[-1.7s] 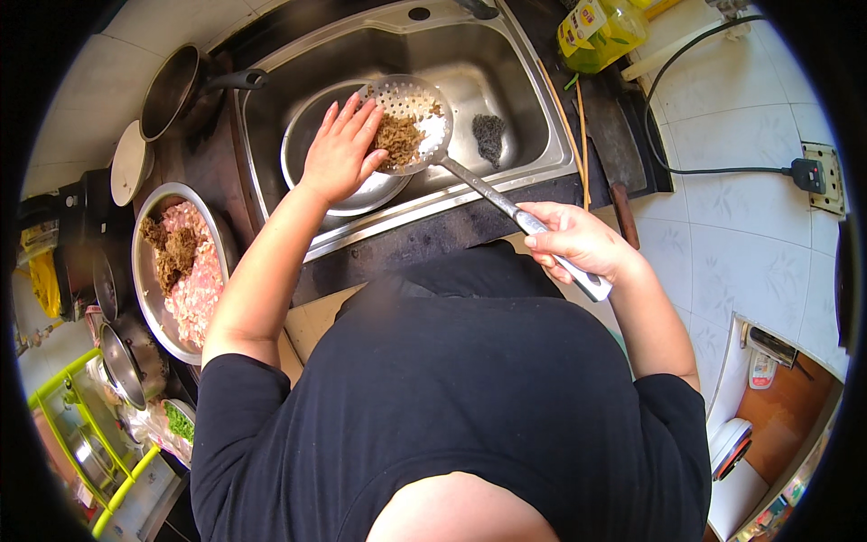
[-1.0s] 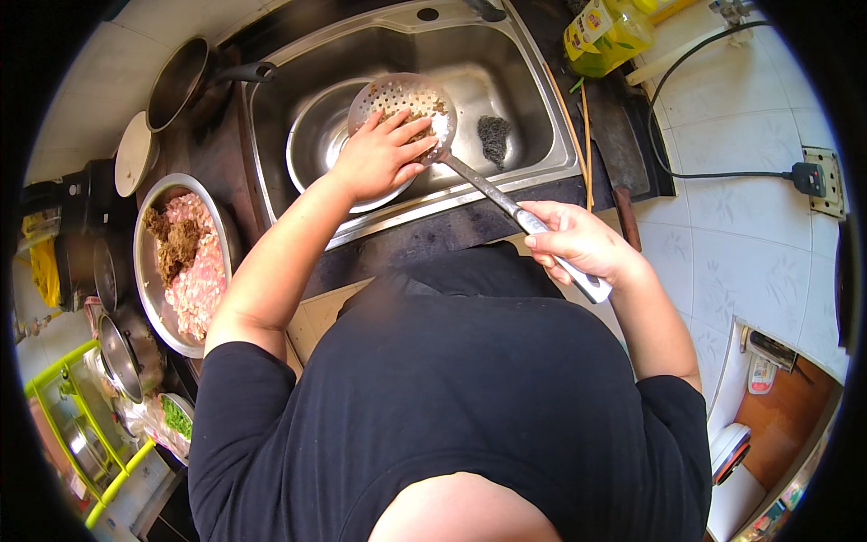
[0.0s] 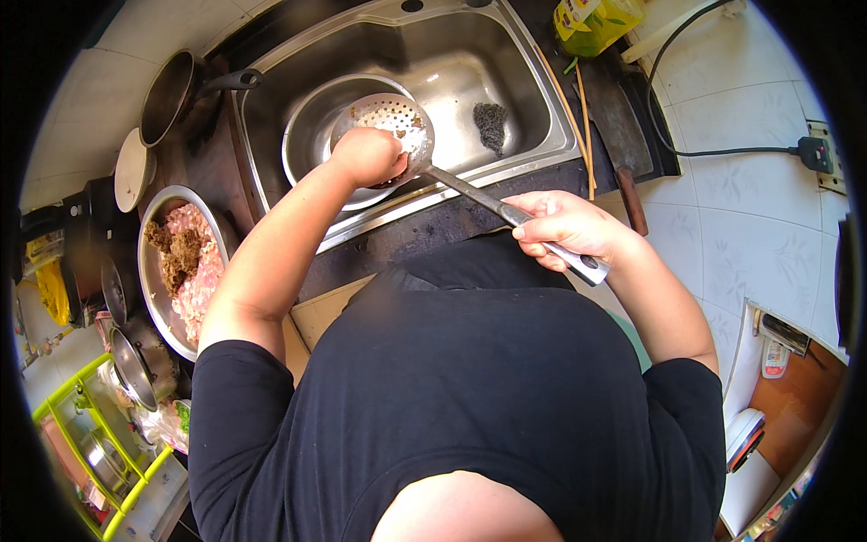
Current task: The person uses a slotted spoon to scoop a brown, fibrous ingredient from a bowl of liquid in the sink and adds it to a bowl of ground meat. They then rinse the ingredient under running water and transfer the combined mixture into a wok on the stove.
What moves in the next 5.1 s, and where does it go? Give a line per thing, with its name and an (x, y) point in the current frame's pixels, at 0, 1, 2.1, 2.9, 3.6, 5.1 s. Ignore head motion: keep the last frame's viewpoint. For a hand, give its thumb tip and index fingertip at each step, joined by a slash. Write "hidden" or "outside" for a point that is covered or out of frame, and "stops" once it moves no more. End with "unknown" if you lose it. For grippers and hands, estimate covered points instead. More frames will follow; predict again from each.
metal slotted spoon: (387, 134) (371, 120) (385, 120) (387, 123) (359, 136) (358, 121)
clump of brown fibrous ingredient: (397, 163) hidden hidden (346, 103) hidden (187, 250)
left hand: (402, 158)/(384, 160) (413, 137)/(415, 117) (419, 162)/(403, 158) (342, 76)/(349, 82) (155, 224)/(157, 226) (368, 169)/(359, 134)
right hand: (521, 234)/(495, 210) (517, 229)/(491, 200) (513, 221)/(491, 208) (499, 218)/(492, 216) (488, 202)/(467, 186) (504, 201)/(483, 174)

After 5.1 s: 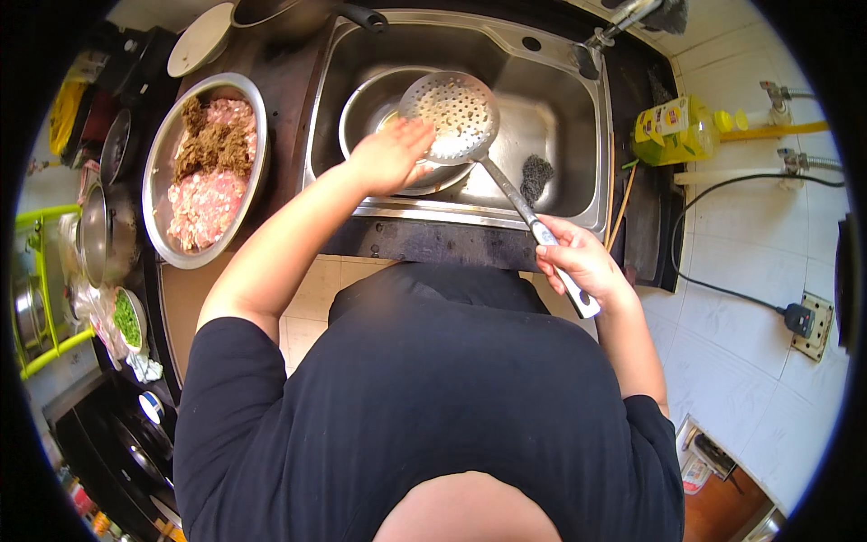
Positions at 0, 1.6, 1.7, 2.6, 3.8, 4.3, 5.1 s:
metal slotted spoon: (450, 118) (538, 141) (538, 140) (539, 140) (532, 112) (489, 4) (493, 136)
left hand: (425, 163)/(432, 128) (414, 186)/(417, 185) (413, 188)/(416, 186) (437, 180)/(434, 175) (234, 136)/(233, 120) (325, 115)/(343, 106) (494, 161)/(493, 136)
right hand: (539, 251)/(527, 220) (572, 259)/(565, 239) (572, 257)/(564, 237) (572, 256)/(565, 238) (579, 226)/(586, 191) (594, 92)/(602, 54) (572, 225)/(550, 208)

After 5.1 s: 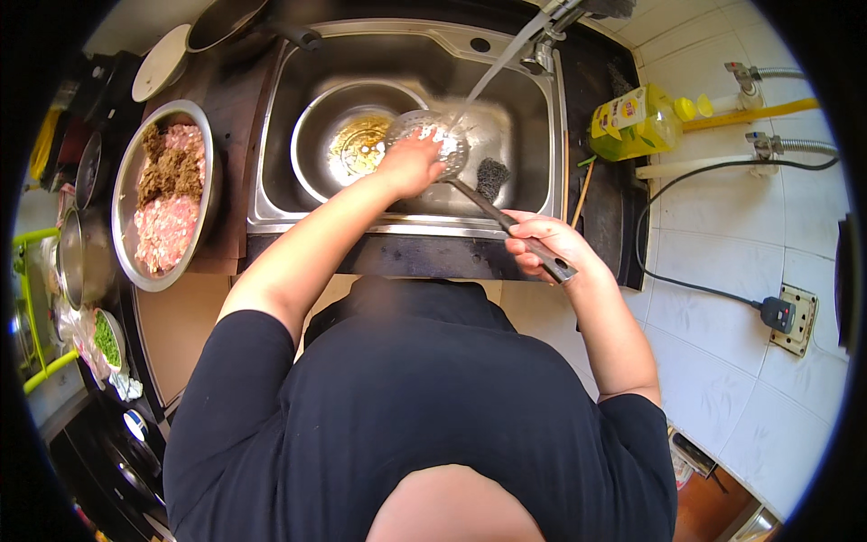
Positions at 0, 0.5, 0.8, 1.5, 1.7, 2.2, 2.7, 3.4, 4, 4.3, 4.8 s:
metal slotted spoon: (431, 144) (443, 123) (419, 120) (415, 110) (427, 107) (431, 117) (427, 132) (414, 148) (428, 104) (430, 103) (444, 129)
left hand: (441, 167)/(441, 142) (419, 124)/(401, 88) (400, 129)/(410, 129) (415, 129)/(420, 135) (432, 131)/(435, 136) (410, 119)/(407, 125) (403, 123)/(397, 132) (430, 136)/(423, 93) (405, 104)/(426, 100) (398, 91)/(429, 90) (391, 111)/(394, 125)
right hand: (516, 229)/(496, 212) (508, 235)/(500, 207) (482, 229)/(482, 199) (465, 236)/(474, 200) (472, 231)/(477, 201) (480, 230)/(476, 205) (474, 246)/(473, 219) (467, 252)/(453, 223) (473, 235)/(475, 204) (484, 240)/(489, 207) (504, 249)/(501, 218)

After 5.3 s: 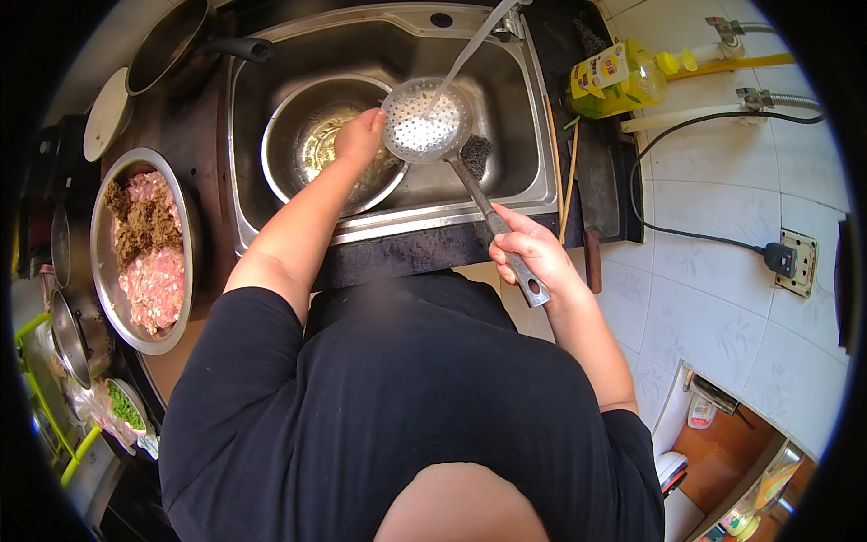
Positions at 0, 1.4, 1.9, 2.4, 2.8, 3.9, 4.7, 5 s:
metal slotted spoon: (425, 121) (431, 102) (391, 87) (417, 93) (357, 105) outside hidden hidden
left hand: (387, 116)/(377, 112) (397, 97)/(402, 107) (421, 110)/(433, 109) (371, 120)/(348, 103) (343, 108)/(339, 94) (315, 149)/(313, 144) (302, 171)/(279, 168) (306, 180)/(289, 183)
right hand: (499, 241)/(491, 208) (500, 242)/(500, 197) (468, 222)/(468, 178) (503, 208)/(504, 171) (508, 130)/(477, 116) unknown

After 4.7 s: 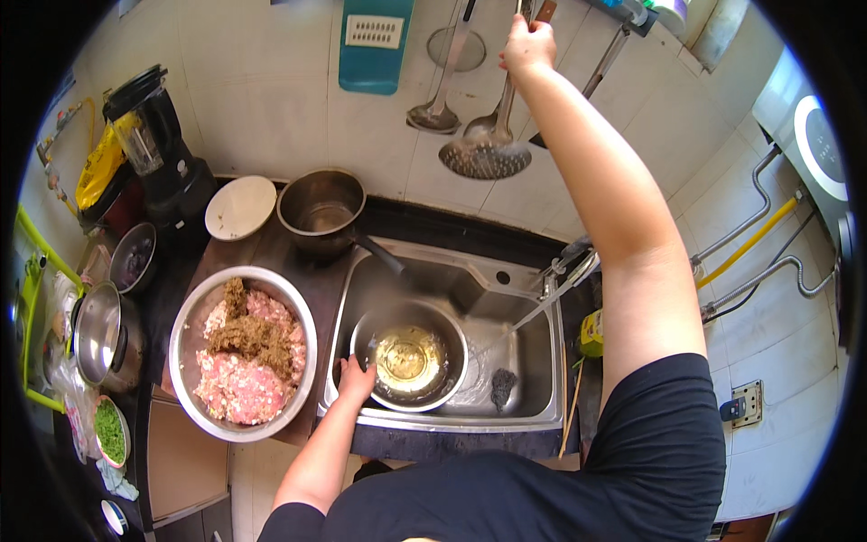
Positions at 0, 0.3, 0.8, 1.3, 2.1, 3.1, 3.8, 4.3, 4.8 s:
metal slotted spoon: (485, 157) hidden hidden hidden hidden hidden hidden (468, 128) (468, 128)
round steel soaking bowl: (409, 355) (405, 356) (442, 361) (471, 347) (439, 352) (418, 343) stops
left hand: (375, 365)/(353, 354) (372, 372)/(352, 368) (400, 368)/(395, 371) (409, 367)/(410, 374) (390, 361)/(387, 367) (414, 385)/(413, 376) (403, 374)/(423, 362) (376, 432)/(375, 420) outside/(243, 536)
right hand: (519, 13)/(529, 20) (445, 266)/(448, 243) (494, 365)/(495, 366) (498, 352)/(501, 349) (509, 322)/(513, 317) (517, 391)/(520, 372) (486, 381)/(478, 359) (466, 397)/(462, 376) (275, 508)/(255, 493)

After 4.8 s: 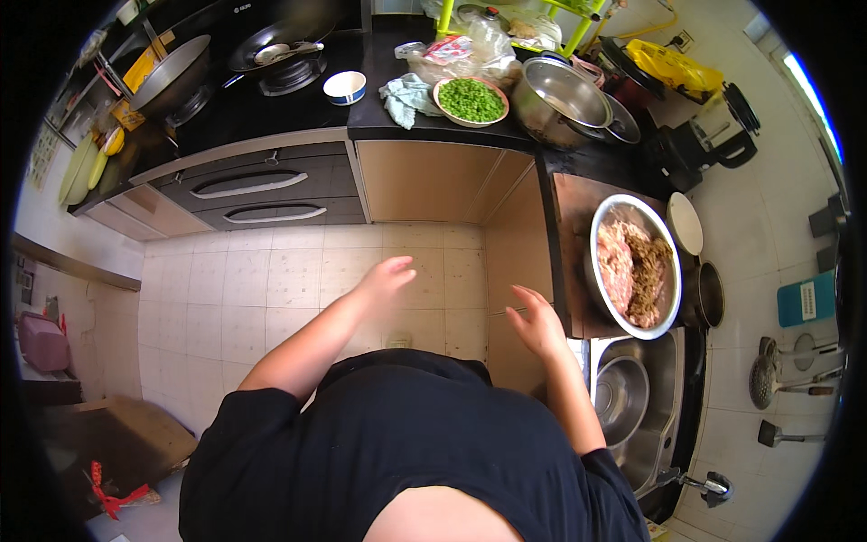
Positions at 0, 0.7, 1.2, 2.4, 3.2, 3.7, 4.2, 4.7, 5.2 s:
clump of brown fibrous ingredient: (648, 271) (648, 271) (648, 271) (643, 257) (458, 60) (459, 28) (419, 1) (364, 0) (338, 15)
large steel bowl of ground meat: (634, 266) (634, 266) (634, 266) (627, 248) (402, 96) (443, 80) (411, 32) (389, 8) (384, 7)
long-handled metal ladle: (274, 54) (274, 54) (274, 54) (274, 54) (274, 54) (333, 41) (358, 65) (315, 56) (315, 56)
left hand: (413, 273)/(410, 260) (361, 164)/(362, 162) (337, 132)/(345, 133) (591, 203)/(586, 202) (312, 77)/(326, 86) (284, 58)/(287, 69) (248, 69)/(263, 72) (352, 34)/outside (355, 44)/(413, 6)
right hand: (511, 310)/(517, 287) (428, 175)/(427, 170) (419, 163)/(421, 164) (649, 311)/(647, 313) (638, 190)/(633, 170) (591, 26)/(591, 41) outside outside outside

